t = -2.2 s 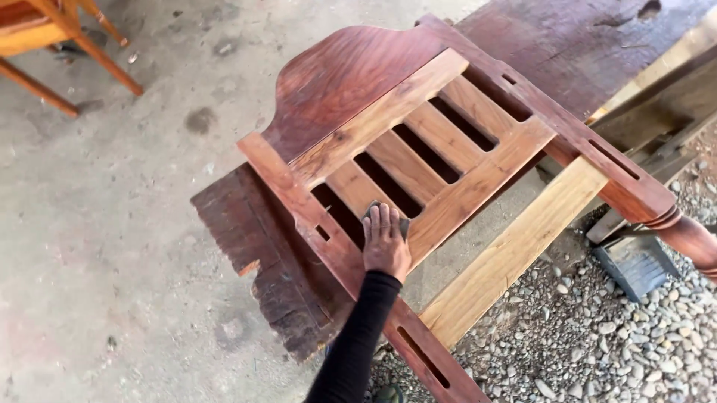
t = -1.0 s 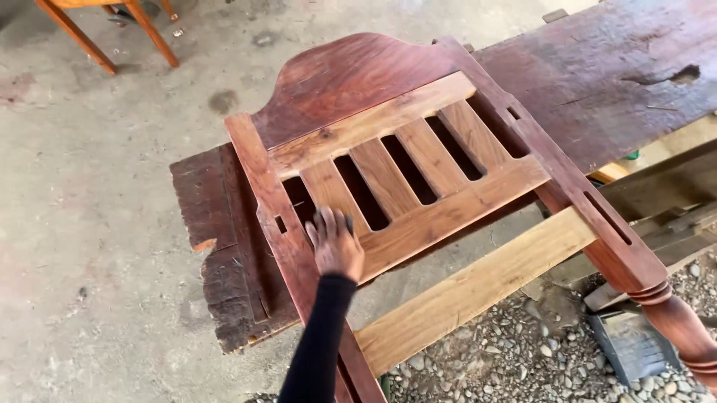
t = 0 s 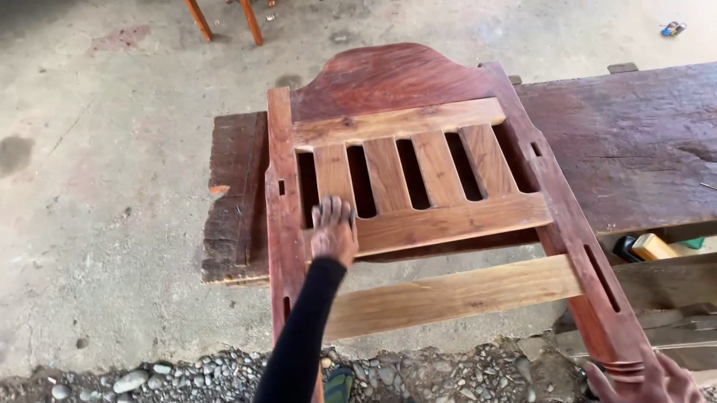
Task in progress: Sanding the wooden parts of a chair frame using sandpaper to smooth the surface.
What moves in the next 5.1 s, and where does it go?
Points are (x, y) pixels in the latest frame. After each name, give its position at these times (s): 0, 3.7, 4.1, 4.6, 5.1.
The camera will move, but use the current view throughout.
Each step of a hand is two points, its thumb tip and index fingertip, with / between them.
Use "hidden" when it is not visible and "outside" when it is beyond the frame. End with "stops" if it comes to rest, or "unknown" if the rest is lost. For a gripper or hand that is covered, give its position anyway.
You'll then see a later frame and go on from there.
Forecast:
folded gray sandpaper: (336, 214) (285, 207) (357, 228) (384, 226) (463, 201)
left hand: (353, 213)/(345, 201) (303, 218)/(295, 202) (372, 255)/(374, 232) (391, 255)/(398, 230) (476, 224)/(480, 204)

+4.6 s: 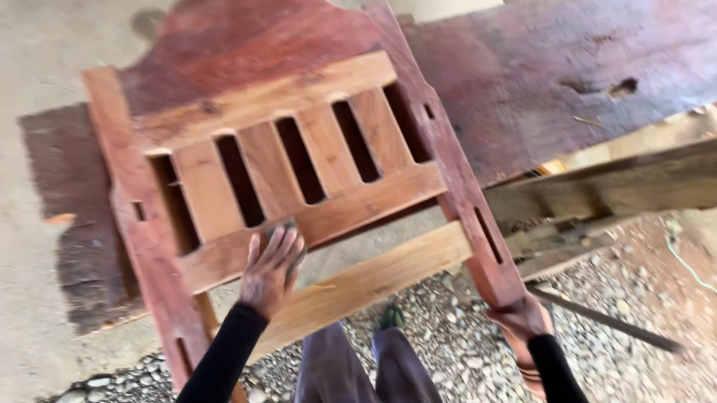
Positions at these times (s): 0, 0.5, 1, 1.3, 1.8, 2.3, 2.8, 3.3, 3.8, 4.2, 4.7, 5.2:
folded gray sandpaper: (283, 238) (366, 189) (387, 191) (449, 160) (449, 325) (492, 312) (496, 319) (488, 312) (489, 312) (500, 317) (502, 296) (494, 277)
left hand: (297, 267)/(300, 240) (382, 211)/(383, 190) (406, 208)/(406, 185) (463, 175)/(456, 155) (452, 324)/(445, 301) (493, 311)/(486, 290) (496, 319)/(487, 296) (493, 318)/(484, 296) (493, 317)/(486, 296) (501, 324)/(492, 300) (508, 300)/(496, 280) (498, 281)/(486, 264)
right hand: (489, 312)/(502, 291) (505, 353)/(512, 322) (511, 357)/(508, 337) (514, 357)/(513, 340) (511, 344)/(512, 319) (519, 297)/(503, 280) (518, 295)/(501, 275) (520, 293)/(502, 278) (523, 294)/(506, 278) (524, 289)/(505, 277) (526, 289)/(499, 281) (529, 283)/(499, 284)

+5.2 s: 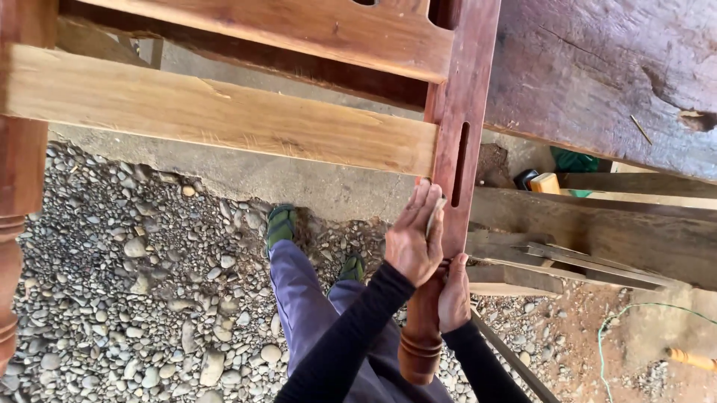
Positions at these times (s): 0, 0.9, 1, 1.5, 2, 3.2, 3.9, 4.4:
folded gray sandpaper: (435, 213) (394, 274) (390, 318) (395, 295) (378, 251) (490, 293) (446, 151) (447, 170)
left hand: (436, 219)/(435, 194) (394, 278)/(398, 293) (395, 320)/(407, 308) (400, 304)/(406, 301) (384, 249)/(397, 233) (464, 301)/(469, 300) (386, 116)/(380, 103) (392, 107)/(388, 89)
right hand: (466, 256)/(433, 245) (453, 262)/(437, 255) (450, 263)/(437, 264) (442, 268)/(436, 258) (445, 270)/(445, 248) (515, 299)/(495, 272) (450, 160)/(423, 164) (452, 184)/(431, 170)

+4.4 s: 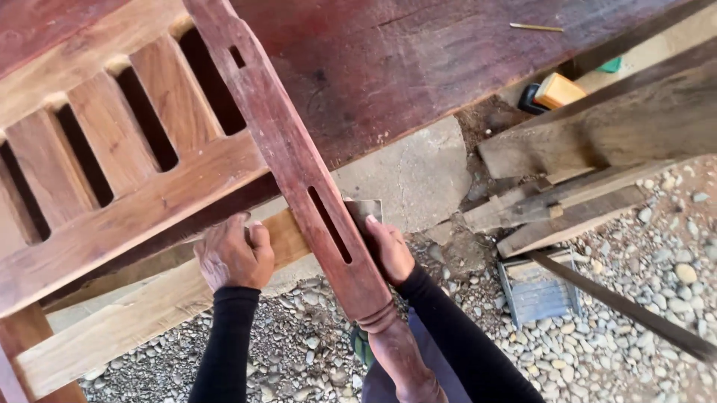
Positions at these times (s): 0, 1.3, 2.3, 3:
folded gray sandpaper: (365, 215) (414, 318) (408, 368) (431, 323)
left hand: (254, 227)/(243, 214) (257, 222)/(250, 230) (256, 213)/(250, 222) (259, 217)/(255, 227)
right hand: (374, 227)/(355, 222) (413, 327)/(402, 324) (407, 369)/(405, 331) (434, 328)/(424, 353)

